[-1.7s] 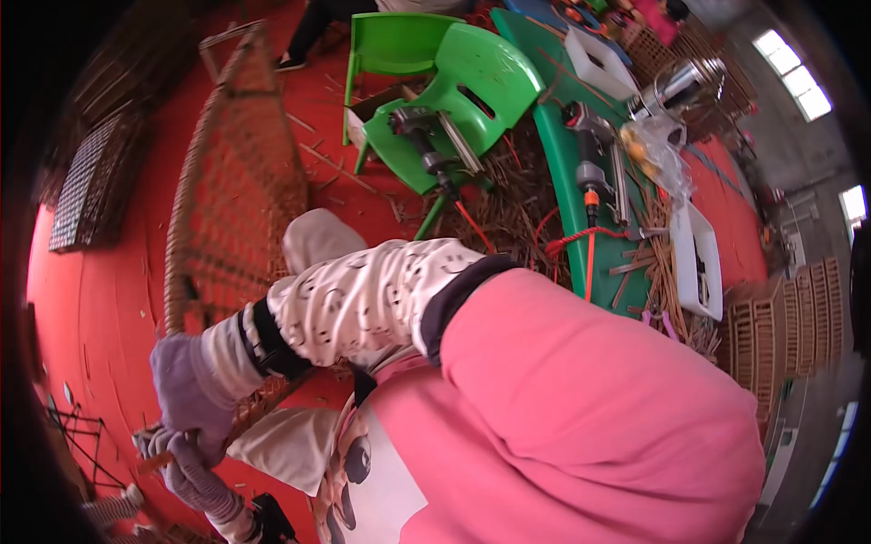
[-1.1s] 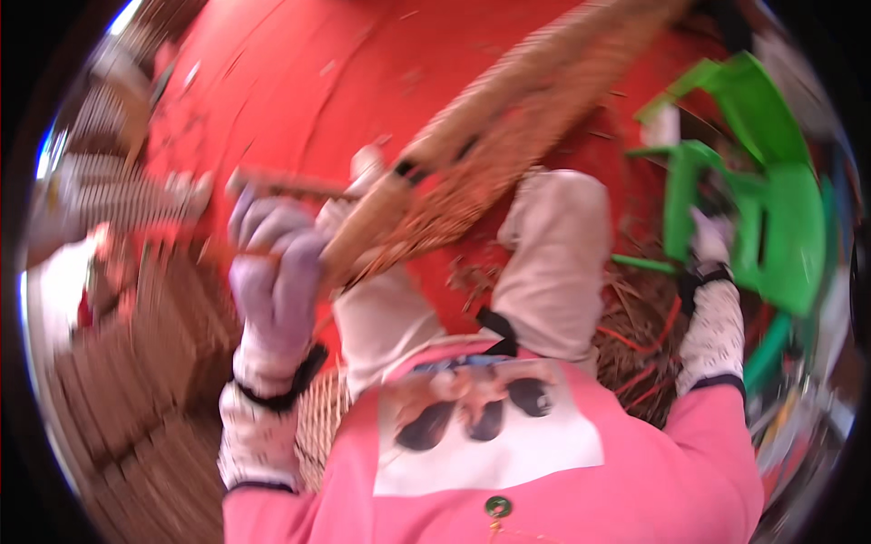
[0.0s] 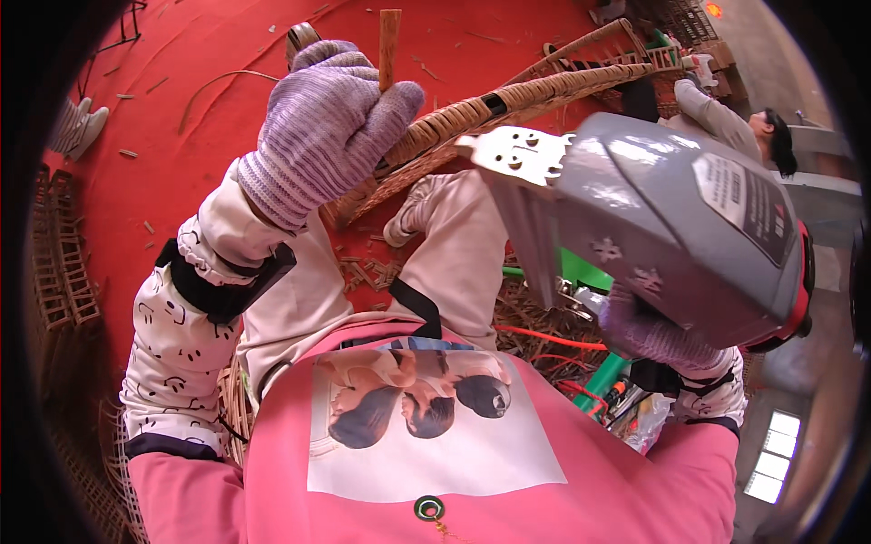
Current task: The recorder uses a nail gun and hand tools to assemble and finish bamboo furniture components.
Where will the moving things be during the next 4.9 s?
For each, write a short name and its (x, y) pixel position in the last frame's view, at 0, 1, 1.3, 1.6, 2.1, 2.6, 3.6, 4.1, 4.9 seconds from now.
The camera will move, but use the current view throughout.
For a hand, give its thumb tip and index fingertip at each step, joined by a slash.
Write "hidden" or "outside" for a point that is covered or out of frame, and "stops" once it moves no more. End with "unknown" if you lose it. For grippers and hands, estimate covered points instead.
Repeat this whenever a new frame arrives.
woven bamboo panel: (497, 120) (469, 103) (463, 105) (496, 129) (502, 128) (558, 144) (570, 173) (576, 147) (437, 193)
grey pneumatic nail gun: (660, 231) (619, 176) (611, 157) (649, 211) (573, 230) (622, 243) (591, 253) stops
pink-handled shears: (572, 485) (572, 485) (572, 485) (572, 485) (572, 485) (572, 485) (553, 498) (644, 433) (437, 143)
thin bamboo strip: (389, 48) (396, 53) (389, 55) (352, 63) (286, 108) hidden hidden hidden (333, 76)
left hand: (410, 97)/(381, 115) (415, 127)/(421, 107) (406, 111)/(403, 112) (384, 114)/(378, 128) (337, 192)/(372, 111) (422, 186)/(427, 110) (375, 208)/(419, 162) (391, 211)/(424, 180) (343, 103)/(371, 100)
right hand: (618, 309)/(612, 260) (611, 275)/(603, 236) (609, 284)/(604, 253) (619, 288)/(614, 278) (560, 252)/(577, 248) (585, 251)/(605, 251) (532, 494)/(555, 494) (643, 424)/(649, 411) (481, 170)/(467, 107)

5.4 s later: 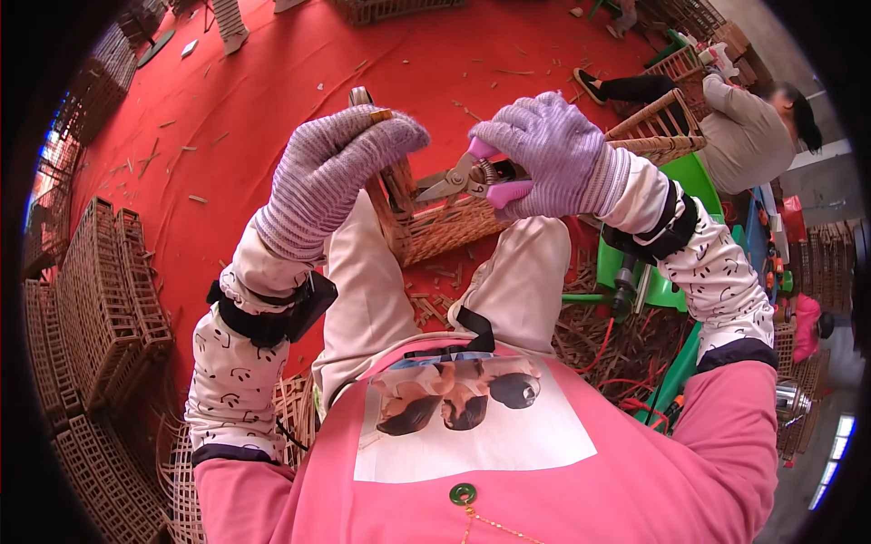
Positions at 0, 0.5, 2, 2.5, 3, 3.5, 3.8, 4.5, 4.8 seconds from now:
woven bamboo panel: (465, 220) (470, 223) (567, 182) (498, 195) (516, 199) (508, 199) (502, 194) (501, 203) (558, 186)
pink-handled shears: (472, 175) (475, 175) hidden hidden hidden hidden hidden hidden (672, 481)
thin bamboo strip: (381, 117) (386, 108) (412, 94) (333, 237) (371, 244) (381, 252) (420, 250) hidden hidden
left hand: (390, 131)/(415, 143) (393, 119)/(418, 127) (402, 79)/(425, 86) (312, 195)/(337, 200) (352, 220)/(371, 223) (369, 239)/(383, 231) (430, 266)/(437, 228) (406, 191)/(397, 156) (392, 186)/(374, 163)
right hand: (493, 198)/(484, 146) (494, 199)/(474, 126) (423, 220)/(420, 148) (472, 187)/(488, 135) (490, 188)/(510, 133) (490, 185)/(506, 133) (483, 196)/(500, 140) (479, 184)/(495, 129) (541, 227)/(571, 189)

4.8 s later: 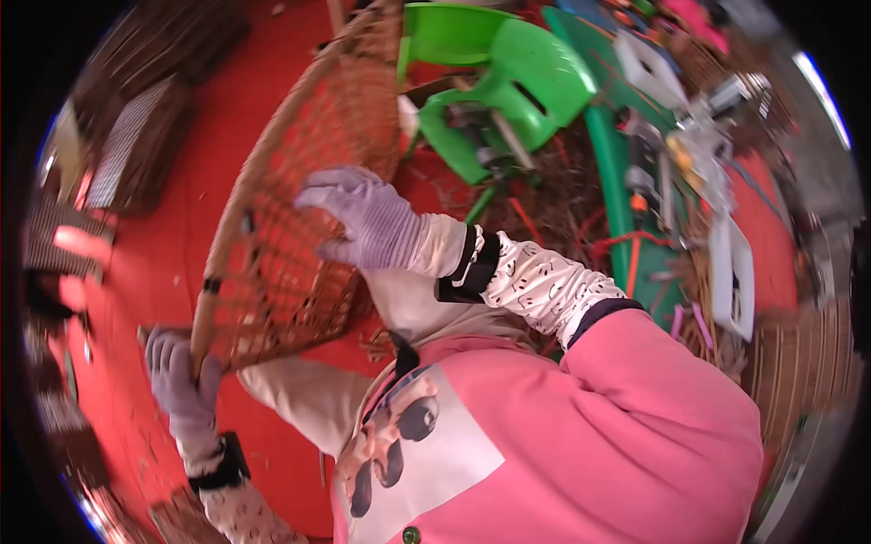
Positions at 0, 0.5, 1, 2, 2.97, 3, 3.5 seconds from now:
woven bamboo panel: (310, 197) (275, 208) (237, 218) (233, 193) (223, 196) (223, 194) (265, 171)
grey pneumatic nail gun: (486, 136) (493, 122) (483, 112) (248, 313) (252, 316) (252, 312) (438, 120)
left hand: (211, 352)/(192, 350) (218, 320)/(195, 321) (194, 316)/(174, 314) (181, 305)/(166, 298) (183, 303)/(168, 301) (184, 303)/(167, 302) (192, 308)/(186, 316)
right hand: (326, 245)/(309, 196) (488, 149)/(508, 123) (483, 145)/(489, 134) (292, 342)/(249, 296) (287, 341)/(262, 318) (288, 339)/(263, 317) (446, 159)/(454, 124)

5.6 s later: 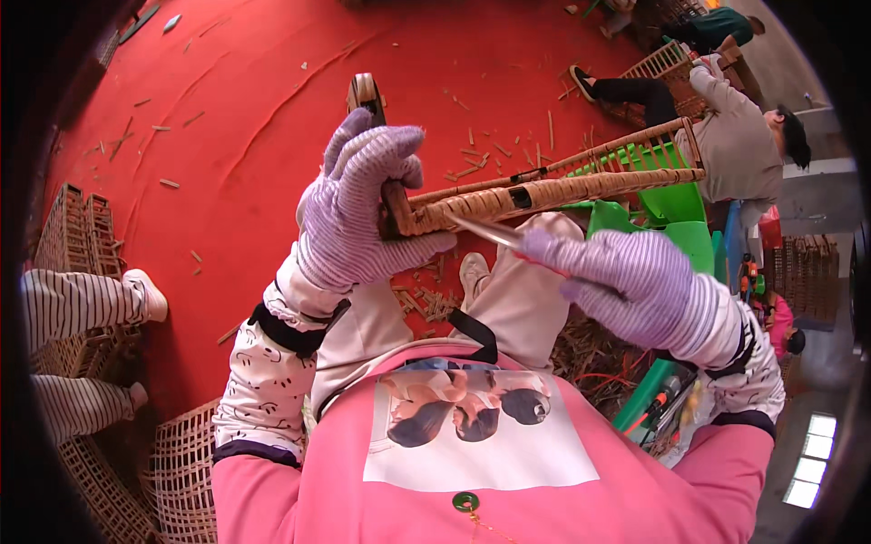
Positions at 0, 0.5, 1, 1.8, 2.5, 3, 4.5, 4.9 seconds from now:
woven bamboo panel: (538, 190) (539, 191) (532, 205) (541, 222) (535, 218) (535, 221) (537, 227) (537, 230)
pointed metal tool with red cord: (497, 235) (481, 230) (459, 247) (464, 264) (457, 249) (463, 259) (450, 240) (457, 253)
left hand: (442, 235)/(415, 143) (451, 228)/(435, 140) (460, 234)/(430, 160) (461, 250)/(424, 163) (461, 245)/(428, 180) (453, 245)/(424, 179) (455, 240)/(426, 183) (436, 243)/(421, 165)
right hand: (578, 290)/(537, 245) (576, 272)/(522, 236) (513, 315)/(484, 268) (523, 335)/(498, 290) (507, 310)/(479, 271) (524, 321)/(494, 277) (477, 294)/(461, 258) (494, 306)/(483, 268)

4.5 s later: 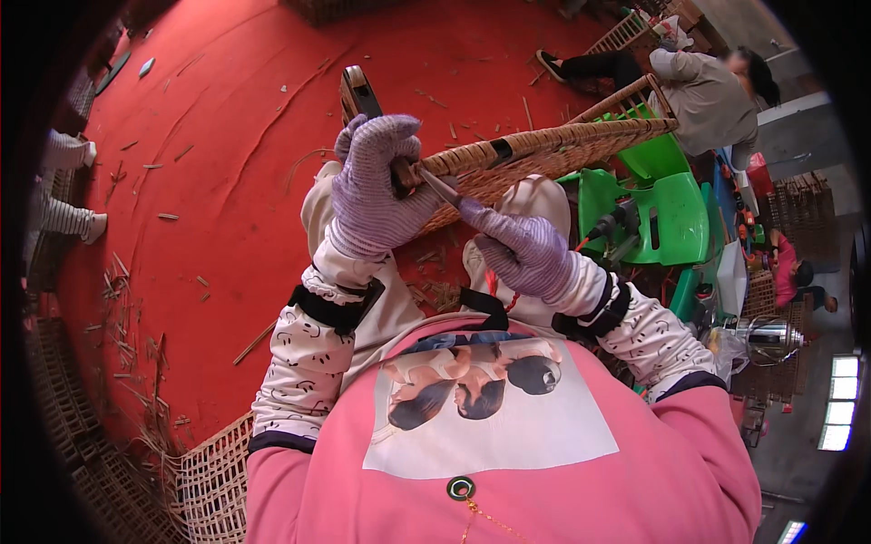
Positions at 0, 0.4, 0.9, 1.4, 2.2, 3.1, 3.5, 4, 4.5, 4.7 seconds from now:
woven bamboo panel: (520, 156) (521, 160) (520, 161) (521, 160) (520, 156) (496, 138) (484, 151) (503, 171) (496, 165) (491, 161)
pointed metal tool with red cord: (444, 189) (452, 192) (442, 193) (441, 186) (471, 169) (447, 228) (473, 249) (513, 254) (488, 282) (470, 279)
left hand: (448, 186)/(413, 129) (431, 190)/(408, 115) (422, 190)/(408, 119) (424, 192)/(413, 129) (416, 195)/(419, 178) (449, 221)/(411, 157) (459, 238)/(416, 194) (470, 261)/(430, 229) (469, 260)/(431, 219) (470, 257)/(434, 214)
right hand: (479, 240)/(457, 201) (496, 243)/(477, 199) (503, 258)/(472, 214) (510, 221)/(469, 194) (537, 203)/(501, 175) (520, 244)/(482, 227) (552, 249)/(514, 238) (589, 244)/(543, 234) (543, 284)/(510, 267) (519, 295)/(479, 272)

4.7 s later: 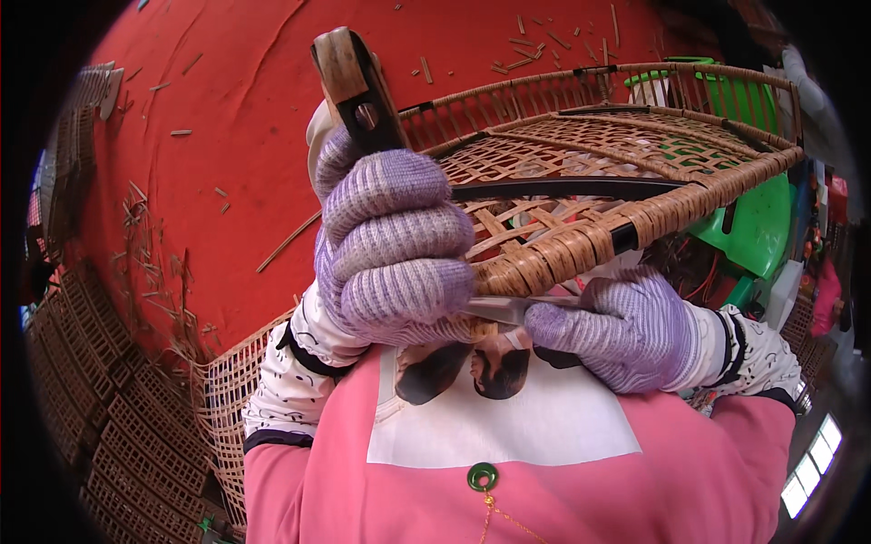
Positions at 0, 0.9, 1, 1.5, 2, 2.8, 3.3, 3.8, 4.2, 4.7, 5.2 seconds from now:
woven bamboo panel: (578, 170) (630, 192) (634, 190) (641, 185) (632, 191) (621, 189) (627, 193) (621, 181) (612, 171) stops
pointed metal tool with red cord: (506, 309) (516, 273) (514, 269) (590, 240) (540, 283) (502, 270) (553, 323) (555, 308) (531, 263) (531, 275) (547, 257)
left hand: (509, 315)/(463, 272) (506, 273)/(466, 235) (507, 271)/(470, 232) (486, 268)/(479, 263) (483, 280)/(468, 243) (483, 276)/(473, 243) (482, 273)/(456, 232) (470, 257)/(434, 215) (461, 246)/(434, 202) (486, 257)/(376, 137) (470, 246)/(371, 137)
right hand: (560, 338)/(518, 311) (590, 370)/(557, 299) (599, 364)/(556, 296) (618, 335)/(607, 273) (610, 346)/(584, 309) (588, 360)/(544, 296) (595, 390)/(561, 303) (622, 358)/(539, 290) (582, 296)/(513, 262) (585, 328)/(573, 344) (603, 300)/(596, 323)

